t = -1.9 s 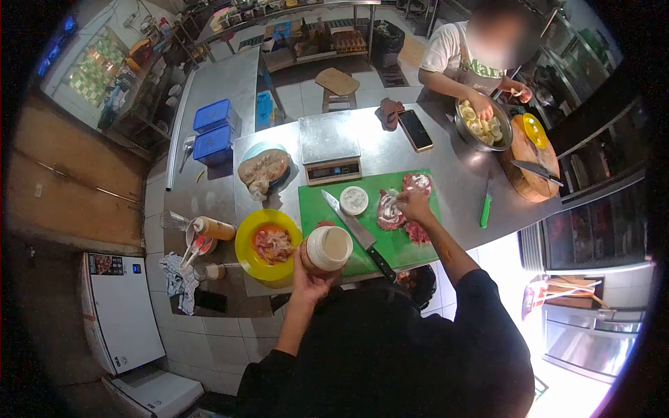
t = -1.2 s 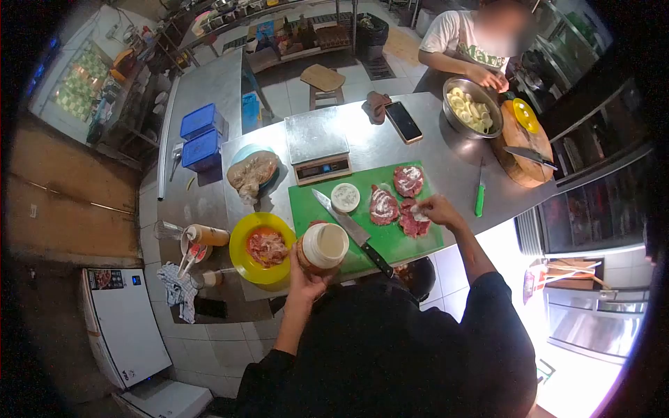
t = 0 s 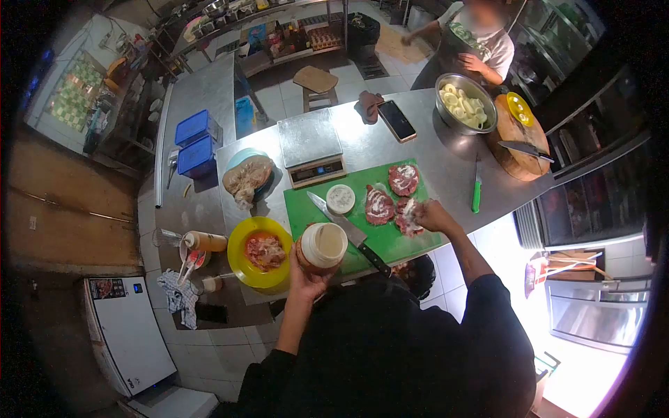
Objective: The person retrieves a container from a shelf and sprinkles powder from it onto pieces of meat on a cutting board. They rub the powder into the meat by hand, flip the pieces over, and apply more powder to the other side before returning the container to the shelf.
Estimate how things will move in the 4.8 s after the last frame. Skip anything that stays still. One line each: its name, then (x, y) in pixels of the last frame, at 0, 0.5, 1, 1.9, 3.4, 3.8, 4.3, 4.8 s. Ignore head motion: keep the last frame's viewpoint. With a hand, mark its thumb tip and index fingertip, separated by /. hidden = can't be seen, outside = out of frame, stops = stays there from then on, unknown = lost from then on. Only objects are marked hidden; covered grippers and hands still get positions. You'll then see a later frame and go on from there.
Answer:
right hand: (419, 214)/(417, 213) (414, 207)/(410, 203) (411, 178)/(406, 169) (401, 210)/(403, 189) (389, 208)/(395, 188) (364, 230)/(372, 204) (368, 242)/(373, 217) (370, 222)/(380, 202)

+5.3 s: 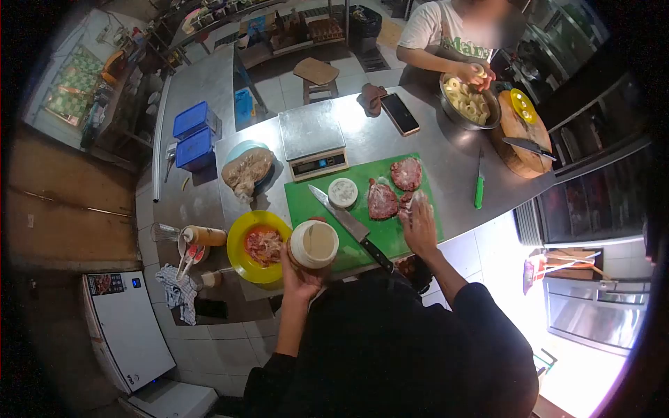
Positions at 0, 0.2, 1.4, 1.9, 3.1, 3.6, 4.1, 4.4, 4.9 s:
white plastic jar with red label: (311, 248) (315, 245) (319, 245) (326, 239) (325, 251) (336, 243) (332, 244) (328, 247) (321, 245)
left hand: (281, 243)/(309, 234) (285, 240)/(312, 233) (289, 239)/(317, 233) (298, 229)/(326, 226) (298, 244)/(318, 238) (314, 234)/(334, 234) (316, 243)/(324, 231) (303, 238)/(319, 231) (292, 235)/(316, 230)
right hand: (400, 216)/(413, 198) (402, 235)/(410, 212) (406, 239)/(412, 220) (354, 268)/(344, 256) (330, 273)/(316, 261) (350, 268)/(346, 249) (349, 242)/(345, 237) (347, 227)/(346, 222) (427, 194)/(426, 192)

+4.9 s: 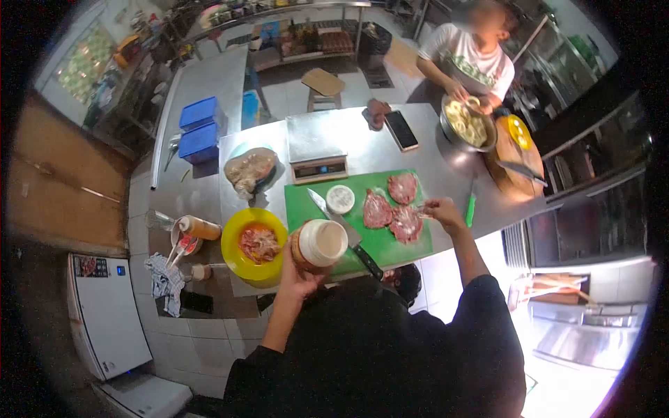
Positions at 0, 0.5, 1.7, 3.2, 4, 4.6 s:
right hand: (421, 207)/(420, 206) (400, 223)/(402, 220) (416, 213)/(414, 210) (379, 199)/(378, 196) (412, 216)/(413, 214) (387, 211)/(385, 206)

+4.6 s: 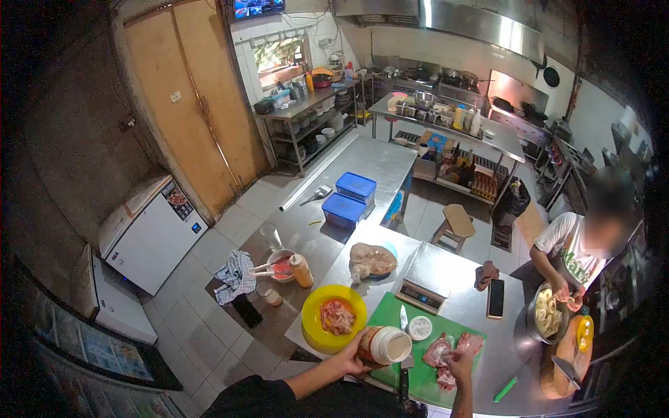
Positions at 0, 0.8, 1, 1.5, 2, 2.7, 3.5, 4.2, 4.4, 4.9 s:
right hand: (445, 357)/(446, 351) (486, 340)/(488, 338) (473, 340)/(477, 341) (482, 340)/(482, 337) (475, 340)/(476, 337) (462, 362)/(464, 364) (441, 383)/(454, 373) (437, 385)/(456, 372) (443, 369)/(466, 360) (424, 367)/(439, 354)

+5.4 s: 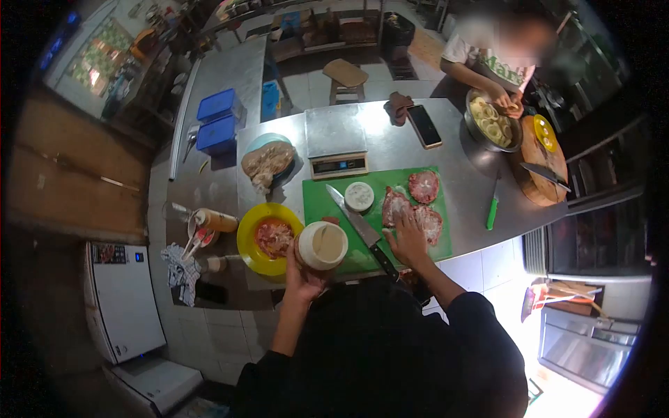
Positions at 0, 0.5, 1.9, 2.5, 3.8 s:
white plastic jar with red label: (320, 247) (317, 249) (334, 234) (317, 235) (323, 235)
round white jar lid: (359, 195) (359, 195) (346, 225) (346, 227) (354, 217)
left hand: (286, 239)/(316, 235) (286, 241)/(314, 233) (301, 230)/(327, 222) (287, 233)/(318, 220) (296, 237)/(316, 221)
right hand: (385, 232)/(396, 211) (403, 221)/(403, 206) (352, 243)/(333, 208) (344, 251)/(330, 204) (334, 222)/(352, 203)

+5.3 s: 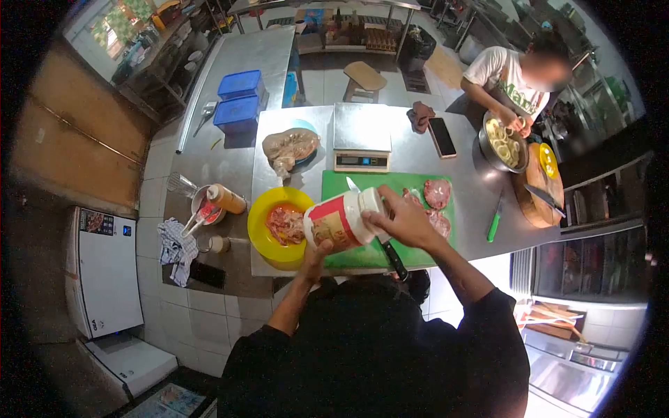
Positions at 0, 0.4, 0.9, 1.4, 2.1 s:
white plastic jar with red label: (343, 222) (389, 192) (407, 242) (421, 311) outside
round white jar lid: (373, 211) (417, 184) (439, 242) (447, 327) outside
left hand: (327, 237)/(326, 210) (313, 222)/(313, 215) (356, 248)/(366, 238) (397, 304)/(401, 281) (411, 407)/(413, 400)
right hand: (365, 212)/(379, 201) (401, 189)/(422, 175) (436, 240)/(445, 224) (440, 331)/(451, 317) outside

